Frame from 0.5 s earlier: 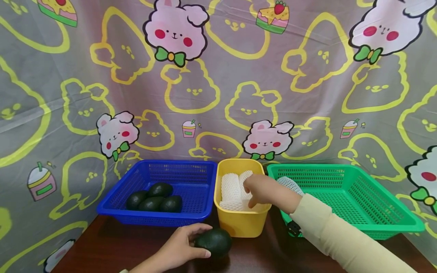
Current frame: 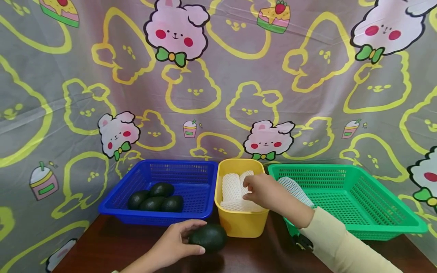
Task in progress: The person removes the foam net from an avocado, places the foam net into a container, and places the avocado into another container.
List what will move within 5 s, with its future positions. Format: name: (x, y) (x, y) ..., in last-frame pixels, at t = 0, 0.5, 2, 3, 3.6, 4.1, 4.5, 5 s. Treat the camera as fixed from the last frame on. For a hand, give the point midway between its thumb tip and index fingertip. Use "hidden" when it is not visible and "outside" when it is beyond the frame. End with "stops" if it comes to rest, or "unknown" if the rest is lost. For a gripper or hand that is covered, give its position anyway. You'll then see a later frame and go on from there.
dark green avocado: (208, 237) (193, 227) (178, 182) (187, 183) (187, 188) (186, 188) (185, 189) (182, 187)
left hand: (206, 237) (191, 225) (178, 181) (186, 183) (186, 187) (184, 187) (182, 187) (179, 186)
right hand: (244, 195) (228, 204) (201, 224) (200, 217) stops

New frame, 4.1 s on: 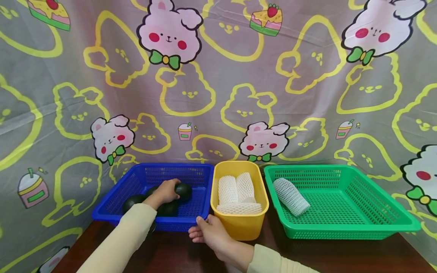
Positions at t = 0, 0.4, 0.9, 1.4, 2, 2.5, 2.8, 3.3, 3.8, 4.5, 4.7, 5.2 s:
dark green avocado: (182, 192) (181, 192) (178, 190) (176, 190) (174, 189) stops
left hand: (179, 191) (177, 190) (174, 190) (173, 190) (172, 190) (170, 190) (170, 191) (175, 191) (184, 195) (217, 219) (229, 227) (267, 247)
right hand: (196, 221) (196, 221) (197, 221) (196, 221) (196, 221) (197, 225) (199, 227) (207, 227) (224, 222) (255, 203) (264, 198) (281, 180)

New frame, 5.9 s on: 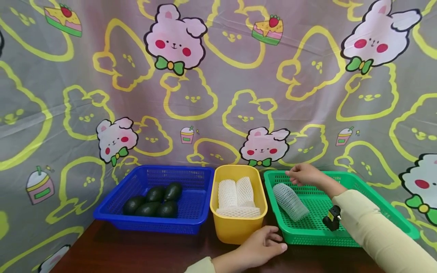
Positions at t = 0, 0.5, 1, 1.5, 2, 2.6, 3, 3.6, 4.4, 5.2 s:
dark green avocado: (287, 197) (287, 197) (287, 197) (287, 197) (286, 197) (285, 196) (286, 191) (289, 183) (288, 186) (281, 206)
white foam net sleeve: (291, 202) (291, 202) (291, 202) (293, 202) (290, 202) (289, 200) (290, 195) (294, 186) (287, 184) (280, 197)
left hand: (282, 239) (285, 233) (287, 233) (287, 233) (286, 233) (286, 233) (287, 232) (287, 233) (283, 239) (261, 241)
right hand: (287, 176) (286, 180) (288, 191) (284, 194) (283, 198) (283, 199) (286, 194) (288, 187) (285, 188) (275, 212)

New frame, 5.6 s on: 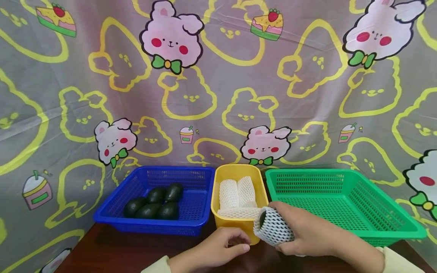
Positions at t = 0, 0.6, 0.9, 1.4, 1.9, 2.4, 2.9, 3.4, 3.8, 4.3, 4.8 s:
dark green avocado: (277, 228) (261, 252) (254, 261) (249, 260) (247, 261) (247, 260) (247, 260) (247, 260) (246, 258) (246, 259) (240, 257)
white foam net sleeve: (277, 229) (261, 253) (252, 261) (246, 261) (245, 261) (244, 261) (248, 260) (250, 260) stops
left hand: (250, 248) (230, 254) (224, 257) (221, 260) (226, 263) (232, 256) (236, 255) (238, 257) (242, 262) (244, 263) (240, 262)
right hand: (269, 229) (251, 253) (245, 265) (240, 262) (238, 264) (238, 263) (246, 261) (253, 263) stops

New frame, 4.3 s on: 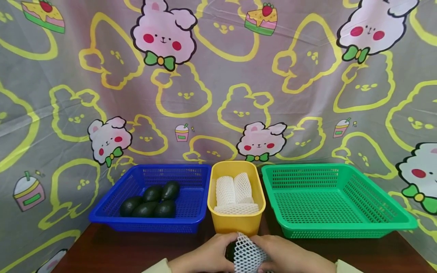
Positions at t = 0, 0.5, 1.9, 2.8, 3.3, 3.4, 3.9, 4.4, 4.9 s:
dark green avocado: (243, 255) (237, 253) (219, 250) (215, 249) stops
white foam net sleeve: (250, 256) (249, 255) (259, 255) (267, 245) (253, 224) (249, 216) (235, 189) (230, 183) (229, 180)
left hand: (241, 258) (237, 258) (220, 251) (215, 251) stops
right hand: (250, 260) (252, 258) (262, 259) (271, 249) (257, 225) (253, 218) (240, 191) (233, 186) (231, 181)

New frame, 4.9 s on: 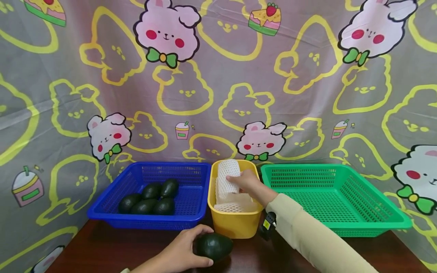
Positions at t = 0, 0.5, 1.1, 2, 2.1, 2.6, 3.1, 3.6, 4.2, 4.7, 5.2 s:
dark green avocado: (214, 247) (214, 248) (213, 247) (210, 245) (208, 244) (199, 239) (188, 222) (179, 199) (178, 187) (181, 185) (185, 189)
left hand: (213, 249) (213, 249) (212, 249) (209, 247) (207, 246) (198, 240) (185, 221) (178, 200) (177, 188) (180, 187) (184, 191)
right hand: (231, 180) (229, 181) (233, 181) (237, 175) (235, 176) (227, 188) (222, 200) (209, 219) (197, 229) (195, 225) (195, 224)

